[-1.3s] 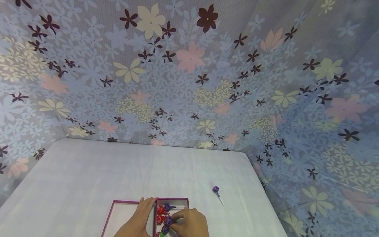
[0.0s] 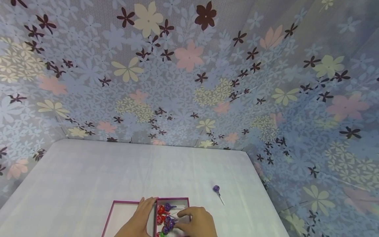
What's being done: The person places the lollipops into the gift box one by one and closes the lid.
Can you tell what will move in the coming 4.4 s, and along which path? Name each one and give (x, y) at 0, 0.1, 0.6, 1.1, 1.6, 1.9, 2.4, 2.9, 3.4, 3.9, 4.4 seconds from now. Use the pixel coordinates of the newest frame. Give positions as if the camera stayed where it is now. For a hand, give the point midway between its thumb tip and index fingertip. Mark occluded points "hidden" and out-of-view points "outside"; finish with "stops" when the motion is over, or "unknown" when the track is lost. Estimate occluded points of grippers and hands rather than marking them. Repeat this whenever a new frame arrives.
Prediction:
purple lollipop: (217, 189) (217, 189) (217, 189) (217, 189) (217, 189) (216, 188) (215, 188) (215, 188) (216, 188) (214, 188) (198, 193)
right hand: (181, 219) (185, 211) (210, 191) (219, 188) (222, 184) (222, 186) (221, 186) (221, 188) (221, 188) (219, 188) (202, 194)

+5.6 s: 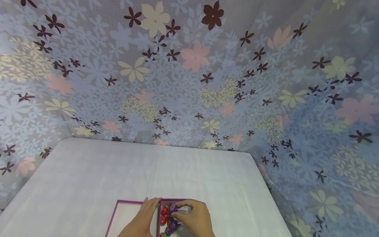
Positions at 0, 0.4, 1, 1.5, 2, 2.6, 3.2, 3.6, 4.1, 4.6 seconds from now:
pink gift box lid: (129, 221) (129, 221) (129, 221) (129, 221) (129, 221) (129, 221) (126, 223) (125, 222) (125, 222) (137, 214)
left hand: (169, 215) (169, 215) (168, 214) (169, 214) (168, 215) (136, 219) (124, 225) (123, 223) (123, 221) (125, 210)
right hand: (178, 209) (180, 212) (180, 214) (180, 216) (180, 215) (158, 213) (140, 226) (142, 224) (142, 223) (161, 202)

